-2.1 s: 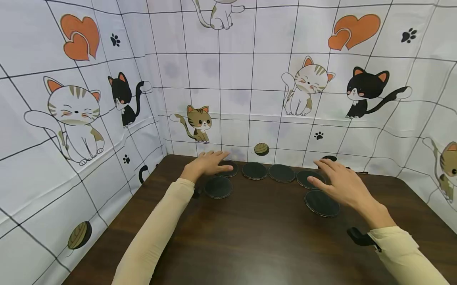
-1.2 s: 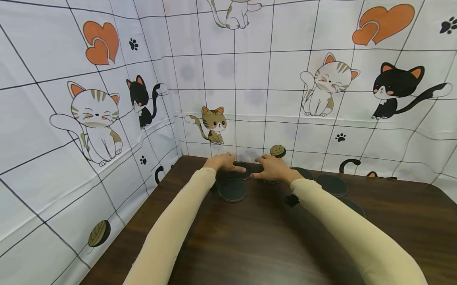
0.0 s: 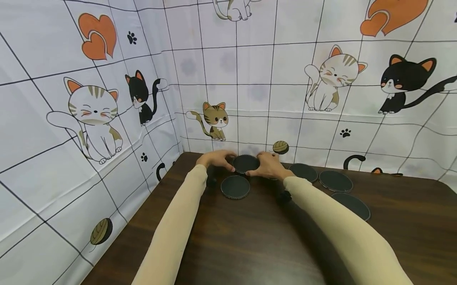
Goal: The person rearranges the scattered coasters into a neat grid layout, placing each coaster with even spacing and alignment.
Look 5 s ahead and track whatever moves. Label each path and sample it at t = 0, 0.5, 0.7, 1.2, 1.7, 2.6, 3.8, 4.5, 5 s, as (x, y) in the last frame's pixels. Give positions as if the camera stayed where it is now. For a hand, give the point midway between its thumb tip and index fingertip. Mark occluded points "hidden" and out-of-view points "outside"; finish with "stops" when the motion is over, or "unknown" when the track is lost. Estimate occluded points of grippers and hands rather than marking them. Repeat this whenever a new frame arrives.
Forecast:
round black slate coaster: (246, 164) (259, 159) (267, 164) (272, 191) (271, 203) stops
left hand: (238, 163) (250, 159) (257, 163) (261, 190) (261, 202) (259, 201) (266, 174) (272, 167) (269, 171)
right hand: (253, 166) (268, 162) (276, 167) (282, 193) (282, 205) (281, 205) (287, 183) (282, 174) (282, 173)

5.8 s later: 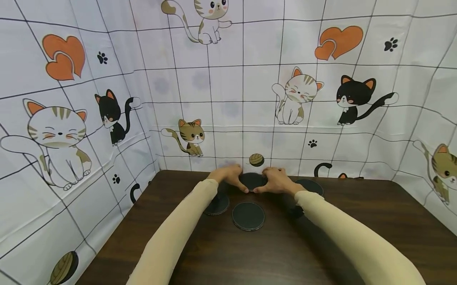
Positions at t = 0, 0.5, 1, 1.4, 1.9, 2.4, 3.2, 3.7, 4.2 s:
round black slate coaster: (253, 181) (264, 173) (281, 185) (285, 205) (283, 215) (283, 216) stops
left hand: (247, 183) (260, 174) (273, 186) (276, 206) (274, 215) (274, 215) (271, 215) (280, 203) (303, 205)
right hand: (260, 183) (275, 174) (294, 187) (297, 207) (295, 217) (296, 218) (295, 218) (300, 213) (326, 207)

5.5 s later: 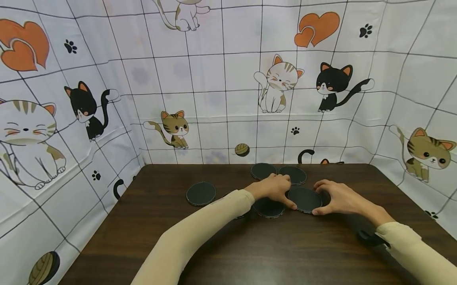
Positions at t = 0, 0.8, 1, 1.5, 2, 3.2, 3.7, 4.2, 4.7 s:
round black slate coaster: (264, 172) (264, 172) (264, 172) (264, 172) (264, 172) (265, 174) (265, 170) (281, 169) (301, 199)
left hand: (292, 202) (291, 207) (291, 206) (285, 194) (259, 178) (257, 178) (257, 172) (271, 172) (288, 201)
right hand: (315, 202) (314, 209) (313, 208) (307, 194) (282, 179) (273, 177) (274, 172) (291, 172) (312, 204)

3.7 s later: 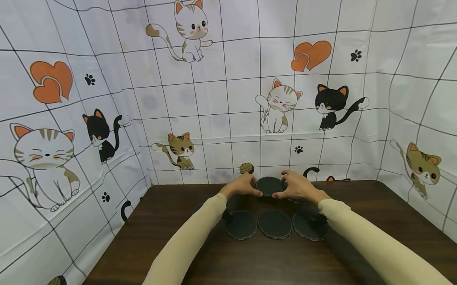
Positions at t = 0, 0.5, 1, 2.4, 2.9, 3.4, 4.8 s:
round black slate coaster: (270, 186) (285, 185) (307, 215) (324, 262) stops
left hand: (262, 188) (275, 188) (293, 217) (301, 266) (302, 264) (296, 212) (287, 195)
right hand: (279, 188) (295, 188) (318, 220) (337, 267) (337, 266) (318, 216) (305, 196)

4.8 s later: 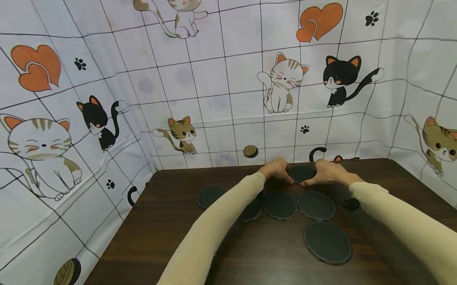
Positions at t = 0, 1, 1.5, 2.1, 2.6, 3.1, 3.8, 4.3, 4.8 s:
round black slate coaster: (302, 173) (294, 180) (287, 207) (285, 229) (282, 233) (281, 238) stops
left hand: (292, 178) (283, 183) (274, 213) (271, 238) (264, 246) (264, 250) (265, 249) (264, 246) (241, 195)
right hand: (310, 179) (303, 185) (296, 210) (294, 232) (291, 235) (291, 240) (291, 239) (290, 236) (259, 197)

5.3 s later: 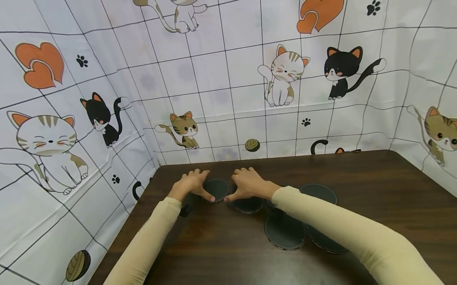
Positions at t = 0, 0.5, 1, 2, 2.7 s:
round black slate coaster: (214, 191) (215, 190) (214, 190) (238, 222) (244, 236)
left hand: (214, 184) (215, 191) (213, 191) (234, 224) (240, 238)
right hand: (232, 190) (224, 192) (221, 191) (245, 221) (252, 238)

